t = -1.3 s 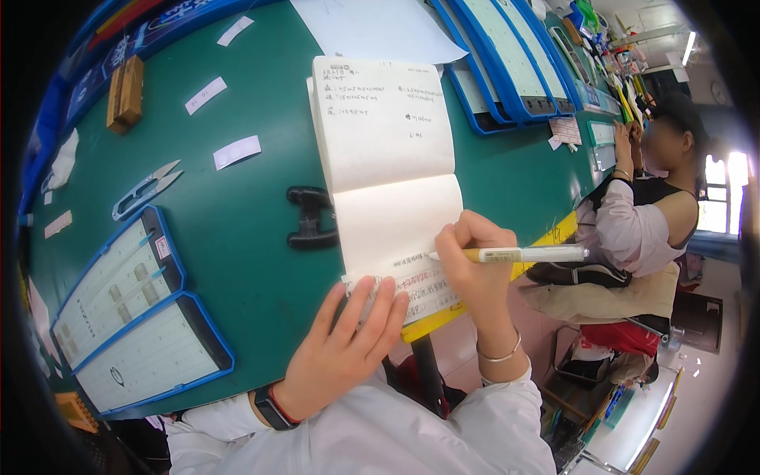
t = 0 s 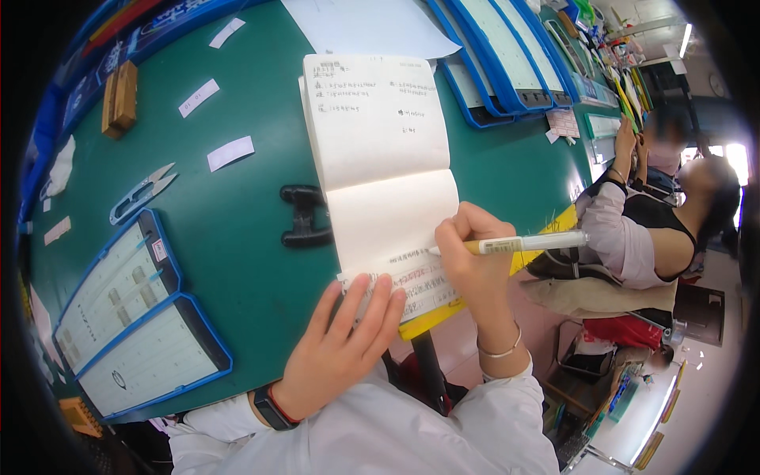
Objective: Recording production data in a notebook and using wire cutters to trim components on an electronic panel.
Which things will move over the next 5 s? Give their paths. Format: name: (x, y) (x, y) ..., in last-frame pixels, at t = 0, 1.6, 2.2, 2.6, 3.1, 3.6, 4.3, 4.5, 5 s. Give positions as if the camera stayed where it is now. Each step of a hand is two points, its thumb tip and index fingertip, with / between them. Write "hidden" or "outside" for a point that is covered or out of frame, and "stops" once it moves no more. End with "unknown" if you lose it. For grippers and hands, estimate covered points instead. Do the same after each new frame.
white and yellow pen: (508, 245) (513, 244) (515, 245) (541, 257) (490, 265) (486, 261) (485, 263) (487, 259) (488, 257)
right hand: (443, 224)/(466, 248) (452, 222)/(472, 246) (454, 223)/(474, 247) (477, 211)/(496, 248) (415, 237)/(439, 261) stops

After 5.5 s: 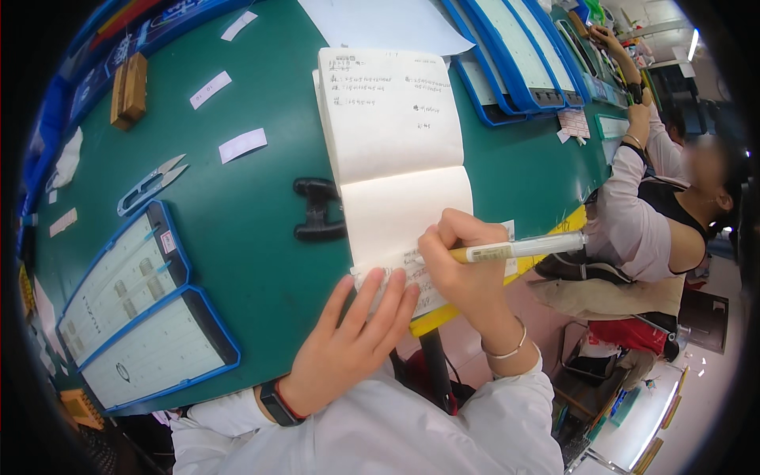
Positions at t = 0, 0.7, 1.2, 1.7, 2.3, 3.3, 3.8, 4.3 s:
right hand: (427, 232)/(451, 253) (432, 231)/(456, 252) (441, 221)/(464, 251) (439, 225)/(462, 252) (430, 216)/(448, 233) (437, 224)/(460, 251) stops

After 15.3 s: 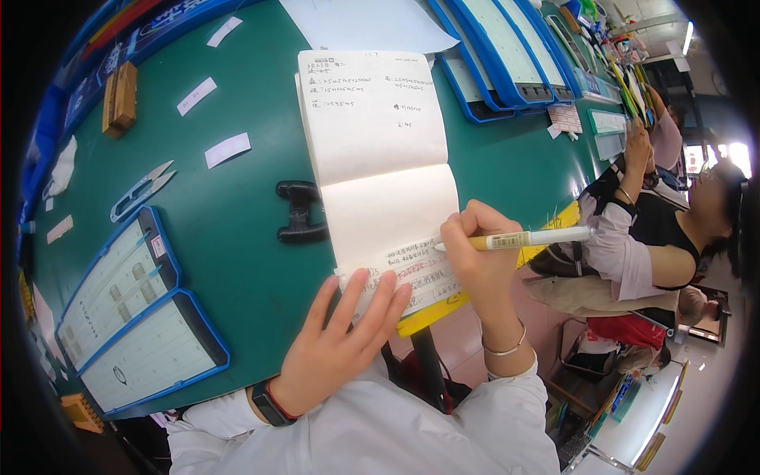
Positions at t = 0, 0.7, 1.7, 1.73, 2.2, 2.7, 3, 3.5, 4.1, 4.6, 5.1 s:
white and yellow pen: (513, 240) hidden (512, 241) (512, 242) (514, 241) (514, 242) (513, 243) (515, 240) (523, 234) (489, 261) (484, 259)

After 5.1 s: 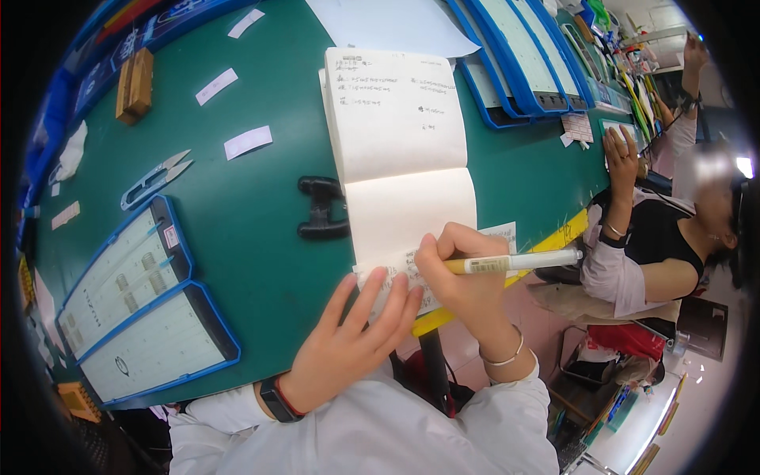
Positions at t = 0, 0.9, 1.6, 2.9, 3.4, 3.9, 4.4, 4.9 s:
right hand: (426, 240)/(448, 264) (426, 241)/(445, 261) (426, 245)/(443, 264) (433, 240)/(450, 262) stops

